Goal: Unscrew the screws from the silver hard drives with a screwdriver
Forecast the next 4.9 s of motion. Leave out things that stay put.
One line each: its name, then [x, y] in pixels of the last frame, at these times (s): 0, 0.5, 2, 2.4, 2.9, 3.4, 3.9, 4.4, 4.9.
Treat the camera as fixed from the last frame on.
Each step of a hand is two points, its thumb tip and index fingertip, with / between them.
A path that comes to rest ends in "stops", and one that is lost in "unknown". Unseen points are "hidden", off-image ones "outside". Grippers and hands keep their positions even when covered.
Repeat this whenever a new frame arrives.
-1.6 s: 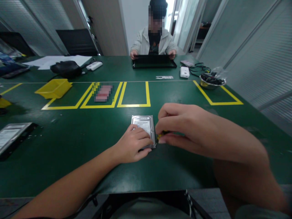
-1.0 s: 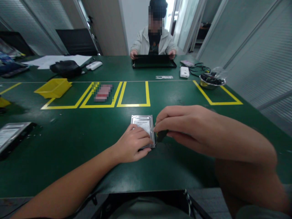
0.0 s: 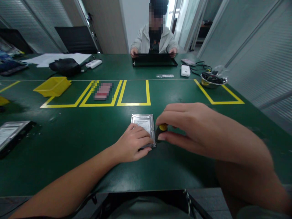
black and yellow screwdriver: [162, 129] [160, 126] [159, 136] [162, 130] [165, 127] [161, 136] [160, 137] stops
right hand: [163, 132]/[162, 131] [154, 127]/[167, 129] [166, 131]/[158, 138] [163, 131]/[170, 130] [157, 128]/[170, 127] [168, 132]/[160, 138] [163, 137]/[158, 140] [168, 133]/[158, 140] [161, 132]/[160, 137]

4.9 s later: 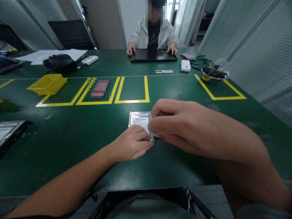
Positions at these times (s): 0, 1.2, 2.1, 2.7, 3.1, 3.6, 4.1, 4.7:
black and yellow screwdriver: [156, 137] [160, 125] [192, 104] [160, 98] [153, 96] stops
left hand: [148, 147]/[153, 146] [148, 147]/[153, 146] [136, 128]/[138, 130] [127, 118]/[126, 113] [127, 118]/[125, 113] [122, 118]/[123, 110] [125, 122]/[129, 110] [126, 126]/[128, 105]
right hand: [158, 131]/[157, 136] [155, 127]/[163, 125] [180, 104]/[201, 103] [158, 101]/[161, 99] [151, 102]/[155, 98] [147, 102]/[154, 100] [148, 102]/[152, 97] [131, 134]/[137, 105]

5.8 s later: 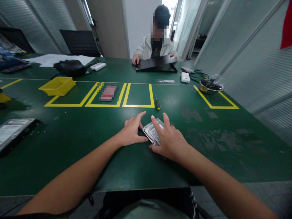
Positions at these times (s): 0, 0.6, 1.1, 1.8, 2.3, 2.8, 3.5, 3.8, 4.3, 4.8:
silver hard drive: [154, 131] [180, 134] [213, 133] [242, 127] [253, 126] [252, 127] [251, 128] [251, 129] [250, 130] hidden
left hand: [147, 139]/[146, 112] [149, 137]/[150, 120] [155, 141]/[157, 132] stops
right hand: [153, 146]/[153, 117] [179, 146]/[182, 118] [207, 138]/[221, 115] [236, 124]/[254, 111] [247, 121]/[267, 112] unknown

